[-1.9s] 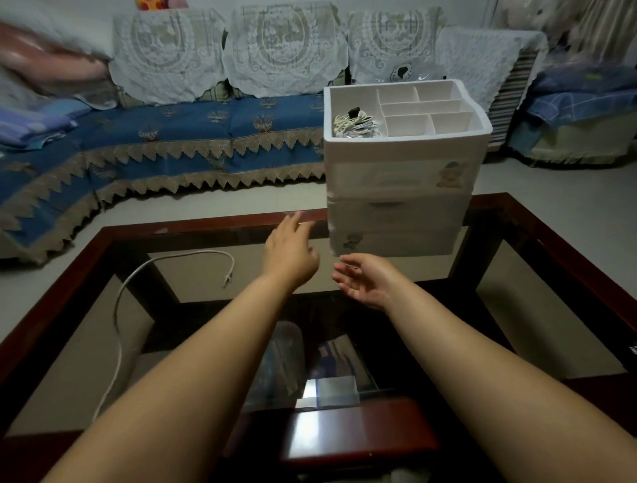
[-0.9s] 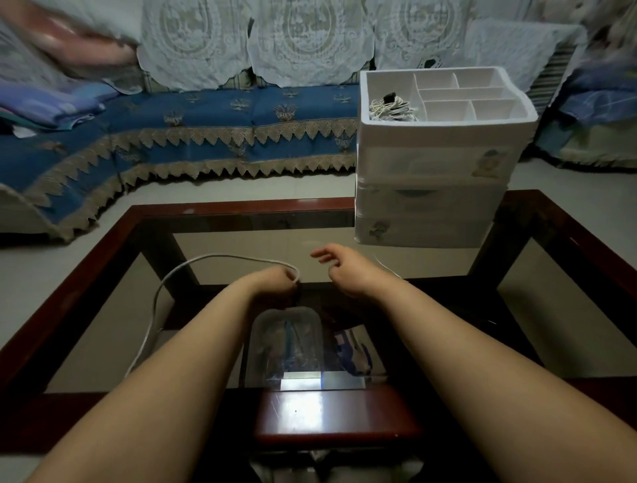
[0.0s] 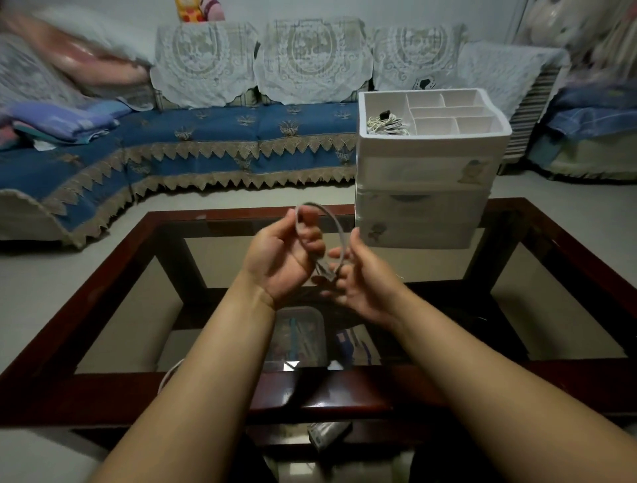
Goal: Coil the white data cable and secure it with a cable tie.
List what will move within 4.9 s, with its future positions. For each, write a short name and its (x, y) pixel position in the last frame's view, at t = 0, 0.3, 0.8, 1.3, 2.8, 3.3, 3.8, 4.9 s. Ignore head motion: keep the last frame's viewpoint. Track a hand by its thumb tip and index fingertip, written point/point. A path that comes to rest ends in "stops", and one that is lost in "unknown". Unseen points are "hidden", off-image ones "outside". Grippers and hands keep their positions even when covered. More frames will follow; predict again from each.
white data cable: (328, 244) (302, 277) (302, 277) (326, 280) (284, 282) (286, 284) (311, 288) (336, 290)
left hand: (298, 212)/(314, 211) (259, 205)/(272, 202) (296, 225)/(306, 237) (313, 242)/(327, 263) (247, 226)/(269, 225) (269, 222)/(285, 224) (321, 251)/(332, 274) (311, 235)/(325, 256)
right hand: (349, 231)/(324, 254) (304, 286)/(302, 276) (309, 275)/(300, 271) (335, 236)/(335, 258) (333, 327)/(303, 294) (329, 293)/(312, 283) (327, 267)/(330, 261) (337, 236)/(321, 270)

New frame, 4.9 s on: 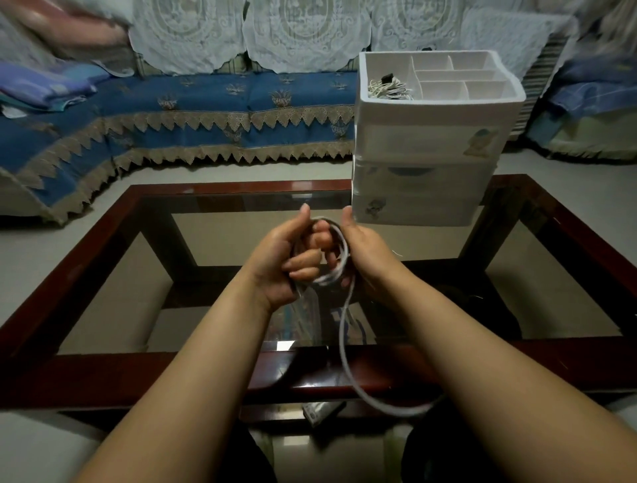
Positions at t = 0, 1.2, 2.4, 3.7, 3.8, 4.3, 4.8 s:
white data cable: (333, 267) (332, 272) (330, 275) (333, 251) (331, 249) (342, 253) (336, 249)
left hand: (307, 206)/(323, 229) (331, 231)/(332, 260) (325, 231)/(344, 247) (310, 225)/(319, 237) (310, 224)/(317, 236) (325, 219)/(334, 237) (318, 218)/(329, 236)
right hand: (335, 208)/(317, 245) (317, 250)/(330, 242) (318, 225)/(330, 250) (348, 215)/(332, 236) (354, 219)/(333, 234) (340, 243)/(340, 240) (346, 235)/(350, 254)

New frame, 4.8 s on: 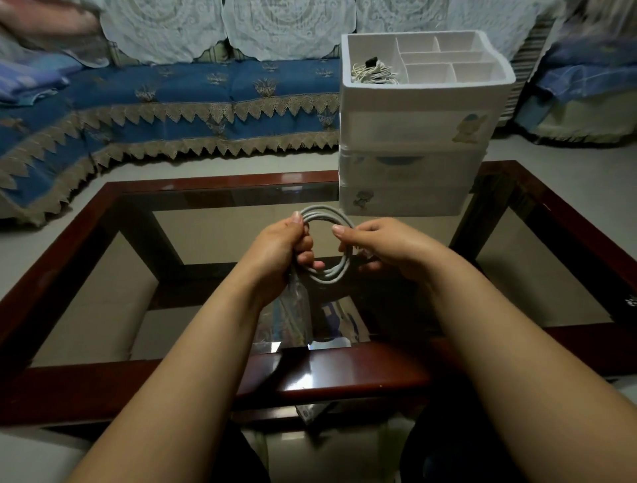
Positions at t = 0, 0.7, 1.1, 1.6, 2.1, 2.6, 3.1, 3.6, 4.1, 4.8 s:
white data cable: (322, 246) (314, 260) (317, 264) (318, 277) (318, 279) (321, 283) (329, 292) (330, 298) (349, 241) (356, 235)
thin white cable tie: hidden (360, 241) (331, 200) (313, 235) (313, 234) (311, 236) (307, 251) (311, 265) (316, 220) (313, 224)
left hand: (302, 213)/(314, 232) (297, 220)/(309, 243) (301, 217)/(316, 243) (316, 224)/(319, 250) (315, 223)/(327, 250) (316, 240)/(317, 241) (317, 260)/(316, 240) (317, 267)/(313, 272) (323, 217)/(342, 217) (321, 227)/(326, 228)
right hand: (332, 231)/(338, 251) (370, 250)/(375, 248) (336, 205)/(332, 226) (312, 248)/(326, 247) (313, 240)/(325, 247) (306, 250)/(311, 234) (312, 276)/(331, 263) (320, 289)/(340, 278) (318, 223)/(307, 258) (327, 212)/(323, 234)

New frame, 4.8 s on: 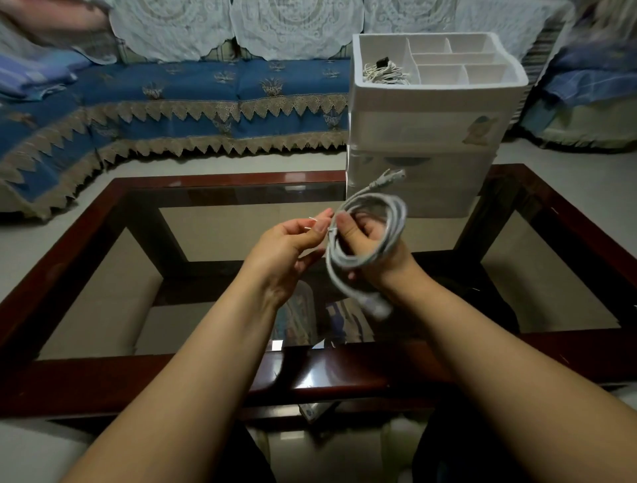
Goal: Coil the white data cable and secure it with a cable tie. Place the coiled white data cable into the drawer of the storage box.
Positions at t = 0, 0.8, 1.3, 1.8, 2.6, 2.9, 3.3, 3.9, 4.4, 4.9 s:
white data cable: (365, 234) (333, 260) (353, 293) (363, 275) (379, 290) (432, 227) (464, 172) (449, 164) (405, 203) (415, 203)
thin white cable tie: (322, 222) (332, 228) (350, 253) (344, 243) (376, 259) hidden hidden hidden hidden hidden
translucent plastic drawer with cartoon sticker: (415, 203) (415, 203) (415, 203) (415, 203) (415, 203) (415, 203) (418, 201) (414, 216) (415, 228) (414, 229)
left hand: (331, 225)/(336, 226) (330, 224)/(338, 224) (348, 250)/(359, 247) (356, 245)/(367, 229) (379, 251)/(375, 265) (381, 200)/(377, 206) (405, 200)/(405, 196) (403, 201)/(411, 210) (394, 218)/(409, 229) (403, 228)/(405, 231)
right hand: (337, 210)/(332, 232) (340, 217)/(326, 243) (344, 225)/(336, 264) (346, 242)/(333, 265) (376, 262)/(369, 282) (432, 205)/(422, 219) (486, 152)/(469, 164) (476, 144)/(456, 156) (407, 198)/(401, 195) (431, 115)/(445, 79)

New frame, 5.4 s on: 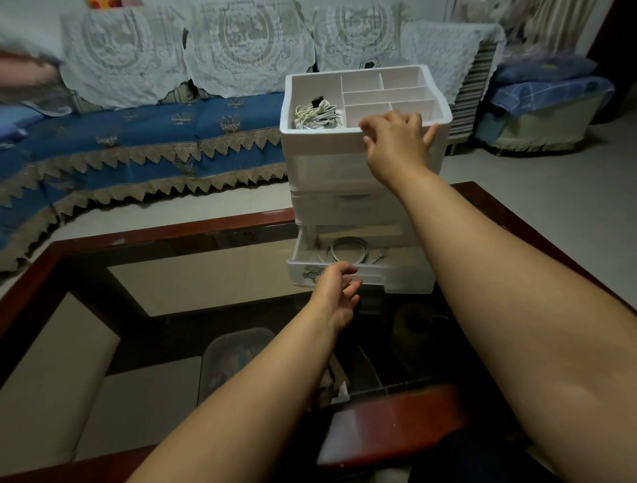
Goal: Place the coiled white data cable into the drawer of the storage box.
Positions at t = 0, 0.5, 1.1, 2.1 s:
translucent plastic drawer with cartoon sticker: (362, 265) (362, 260) (364, 268) (363, 237)
left hand: (358, 271)/(357, 267) (370, 263)/(364, 262) (338, 249)/(346, 273) (360, 228)/(365, 232)
right hand: (369, 133)/(360, 124) (348, 124)/(355, 126) (342, 133)/(365, 126) (344, 124)/(359, 134)

